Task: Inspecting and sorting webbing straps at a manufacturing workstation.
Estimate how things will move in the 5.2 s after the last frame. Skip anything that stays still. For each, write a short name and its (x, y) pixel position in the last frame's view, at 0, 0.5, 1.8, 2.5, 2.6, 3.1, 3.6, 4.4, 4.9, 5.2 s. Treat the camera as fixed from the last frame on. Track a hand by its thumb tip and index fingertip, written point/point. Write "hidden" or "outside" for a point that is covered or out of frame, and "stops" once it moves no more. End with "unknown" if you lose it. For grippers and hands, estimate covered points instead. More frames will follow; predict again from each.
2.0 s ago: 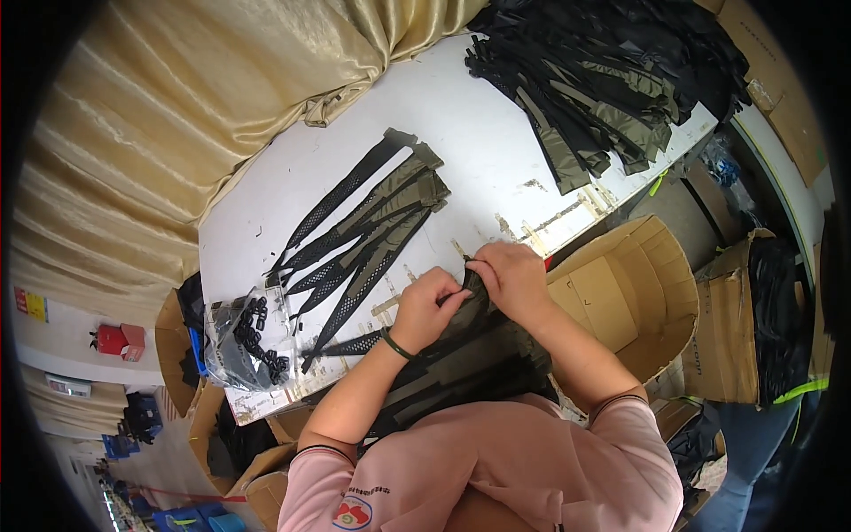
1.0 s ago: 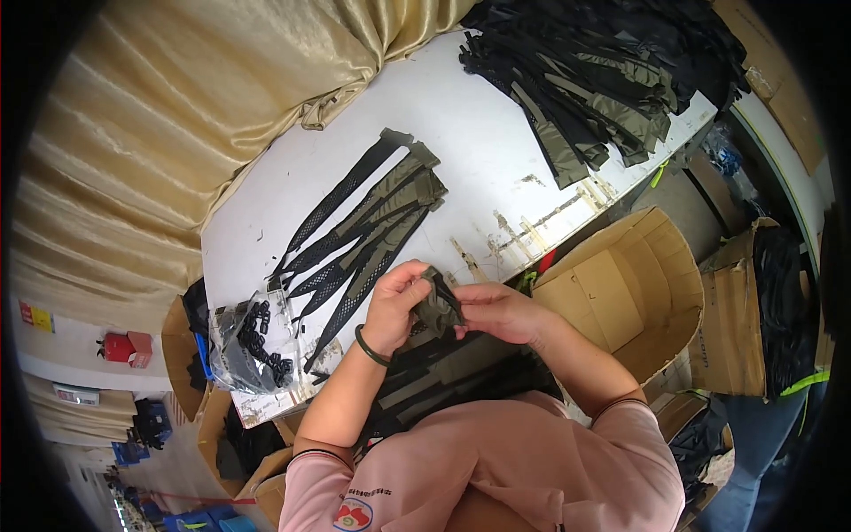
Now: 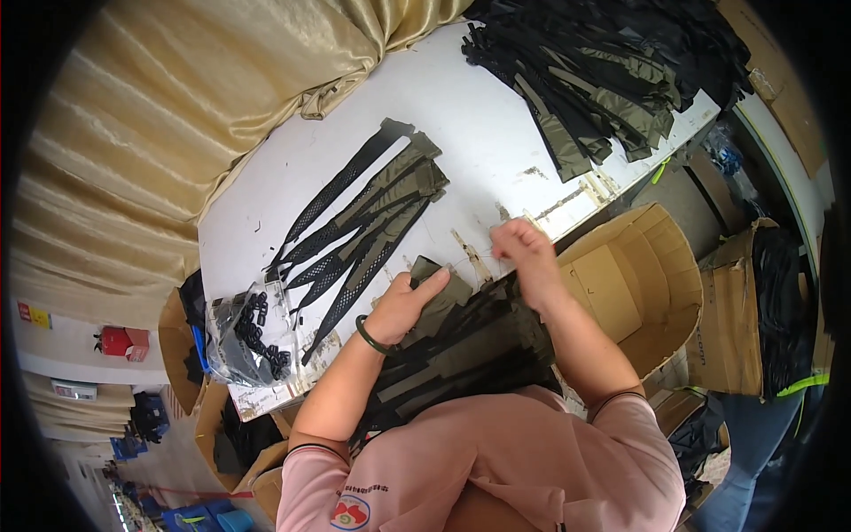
olive and black mesh strap: (420, 319) (446, 314) hidden hidden hidden hidden hidden hidden hidden hidden
olive and black mesh strap: (372, 257) (372, 257) (411, 253) (426, 315) (424, 320) (420, 338) (413, 328) (415, 326) (424, 339) (406, 347)
left hand: (445, 271)/(455, 280) (404, 371)/(402, 359) (406, 272)/(404, 269) (452, 262)/(448, 266) (454, 264)/(445, 268) (460, 297)/(452, 297) (431, 273)/(436, 266) (447, 279)/(449, 286) (463, 300)/(457, 305) (448, 333)/(431, 329)
right hand: (495, 238)/(494, 243) (552, 237)/(558, 241) (489, 246)/(489, 243) (460, 267)/(466, 236) (467, 264)/(469, 234) (472, 249)/(478, 261) (465, 299)/(450, 293) (492, 243)/(502, 232) (446, 281)/(452, 267) (485, 258)/(496, 252)

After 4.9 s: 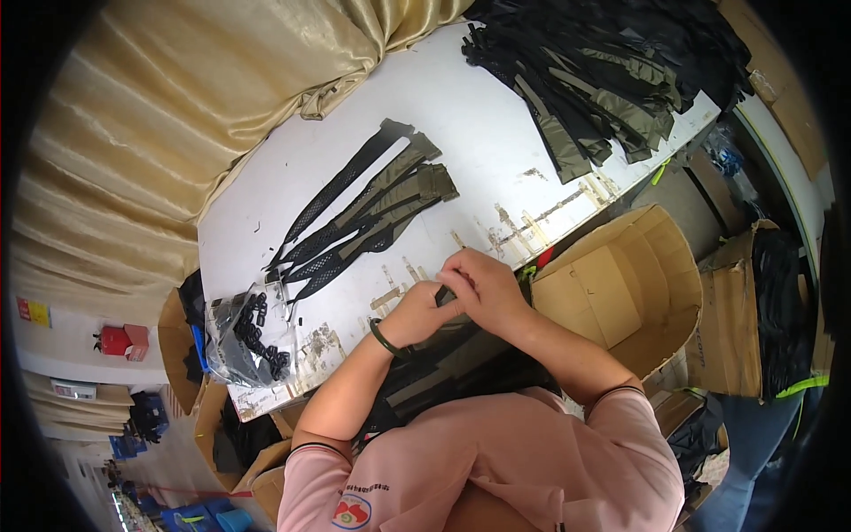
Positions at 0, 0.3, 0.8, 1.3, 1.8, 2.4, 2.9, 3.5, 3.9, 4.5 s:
olive and black mesh strap: (425, 339) (408, 348) hidden hidden hidden hidden hidden hidden hidden hidden
olive and black mesh strap: (374, 219) (374, 219) (374, 219) (363, 238) (358, 296) (401, 330) (404, 338) (392, 342) (417, 338) (415, 332)
left hand: (464, 300)/(458, 305) (448, 333)/(432, 328) (418, 373)/(403, 359) (410, 234)/(399, 220) (427, 274)/(421, 268) (475, 251)/(465, 252) (486, 271)/(466, 265) (492, 284)/(475, 277) (471, 255)/(468, 249) (477, 273)/(470, 256)
right hand: (448, 281)/(453, 267) (486, 259)/(498, 252) (545, 290)/(548, 291) (541, 274)/(546, 270) (511, 211)/(504, 209) (485, 262)/(486, 233) (483, 241)/(483, 237) (491, 246)/(488, 252) (489, 284)/(472, 251) (502, 248)/(501, 239)

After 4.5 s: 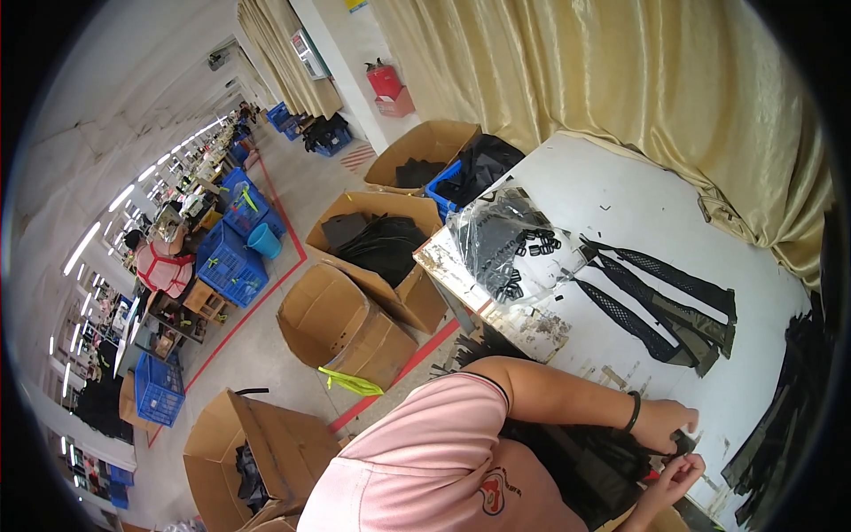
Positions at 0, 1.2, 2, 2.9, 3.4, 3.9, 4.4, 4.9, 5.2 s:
olive and black mesh strap: (642, 331) (642, 331) (635, 410) (621, 413) (629, 408) (625, 407) (617, 414) (624, 405) (627, 403)
left hand: (671, 454)/(679, 441) (598, 405)/(604, 388) (639, 415)/(650, 413) (658, 450)/(657, 437) (669, 448)/(674, 447) (687, 430)/(695, 428) (681, 438)/(675, 430) (677, 439)/(670, 438) (677, 419)/(665, 436)
right hand: (682, 458)/(688, 454) (628, 490)/(624, 498) (688, 444)/(698, 436) (698, 435)/(696, 445) (679, 449)/(678, 443) (676, 453)/(687, 438) (685, 451)/(694, 447) (711, 455)/(708, 449) (679, 430)/(679, 428)

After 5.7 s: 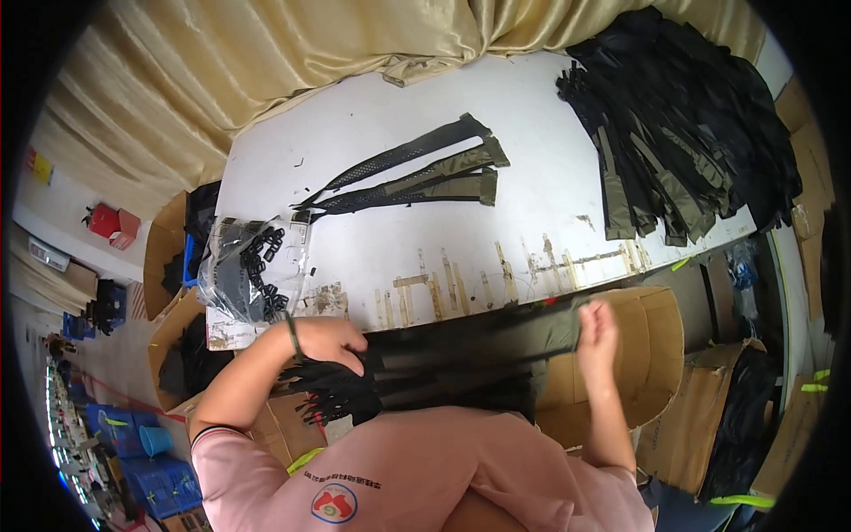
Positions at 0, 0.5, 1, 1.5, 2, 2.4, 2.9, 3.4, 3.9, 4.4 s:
olive and black mesh strap: (414, 193) (406, 195) (424, 262) (453, 306) (467, 323) (466, 329) (471, 324) (473, 313) stops
left hand: (357, 374)/(351, 358) (402, 201)/(399, 191) (451, 257)/(454, 250) (491, 270)/(491, 244) (528, 276)/(515, 266) (533, 314)/(526, 303) (529, 292)/(524, 282) (514, 262)/(520, 259) (523, 275)/(507, 270) (531, 298)/(515, 288)
right hand: (586, 308)/(586, 317) (576, 322)/(582, 320) (557, 226)/(539, 222) (524, 258)/(532, 237) (550, 264)/(554, 241) (561, 250)/(567, 268) (553, 274)/(542, 259) (545, 297)/(527, 264) (527, 285)/(535, 280) (538, 264)/(531, 261)

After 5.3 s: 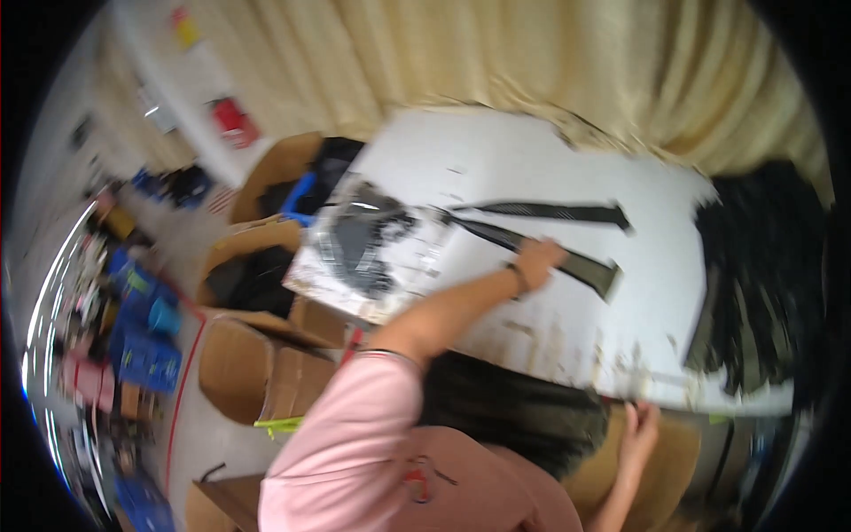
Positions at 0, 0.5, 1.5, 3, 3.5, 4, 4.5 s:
olive and black mesh strap: (543, 254) (538, 310) (522, 365) (529, 381) (529, 384) (529, 386) (522, 396)
left hand: (553, 274)/(563, 260) (563, 316)/(567, 312) (617, 349)/(611, 340) (626, 362)/(629, 358) (627, 367)/(636, 363) (624, 367)/(615, 357) (611, 394)/(609, 375)
right hand: (633, 408)/(642, 405) (640, 341)/(639, 336) (634, 360)/(645, 344) (613, 388)/(613, 360) (628, 372)/(632, 370) (631, 372)/(633, 377) (649, 363)/(645, 365)

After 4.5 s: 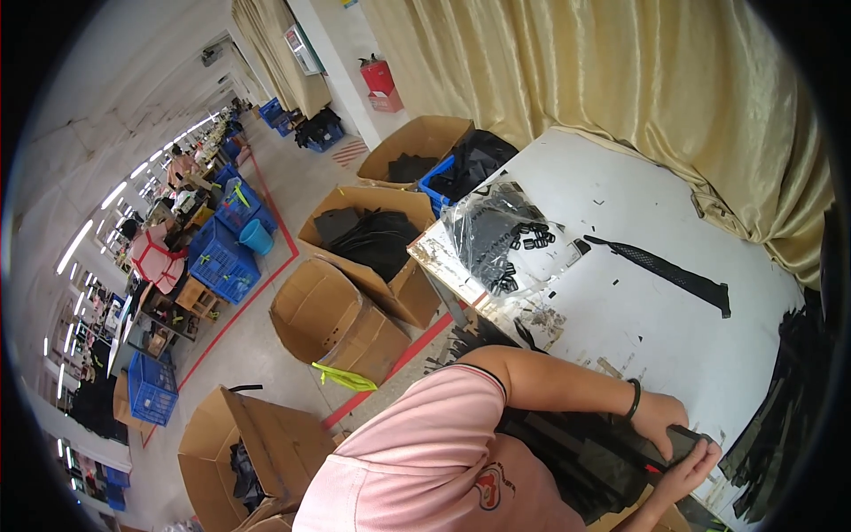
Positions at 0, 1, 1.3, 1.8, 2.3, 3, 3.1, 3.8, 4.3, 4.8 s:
olive and black mesh strap: (668, 270) (674, 283) (672, 358) (624, 401) (658, 414) (649, 425) (650, 419) (606, 414) (612, 390) (606, 397)
left hand: (666, 457)/(671, 440) (636, 284)/(642, 276) (625, 351)/(632, 356) (582, 351)/(595, 340) (673, 407)/(670, 400) (653, 423)/(654, 413) (656, 415)/(657, 404) (684, 402)/(689, 404) (694, 398)/(701, 400) (673, 431)/(679, 421)
right hand: (705, 443)/(700, 444) (668, 485)/(679, 485) (694, 417)/(728, 401) (655, 402)/(668, 393) (689, 415)/(698, 409) (690, 412)/(683, 422) (690, 411)/(681, 420) (667, 435)/(678, 407) (678, 439)/(682, 418) (688, 432)/(693, 431)

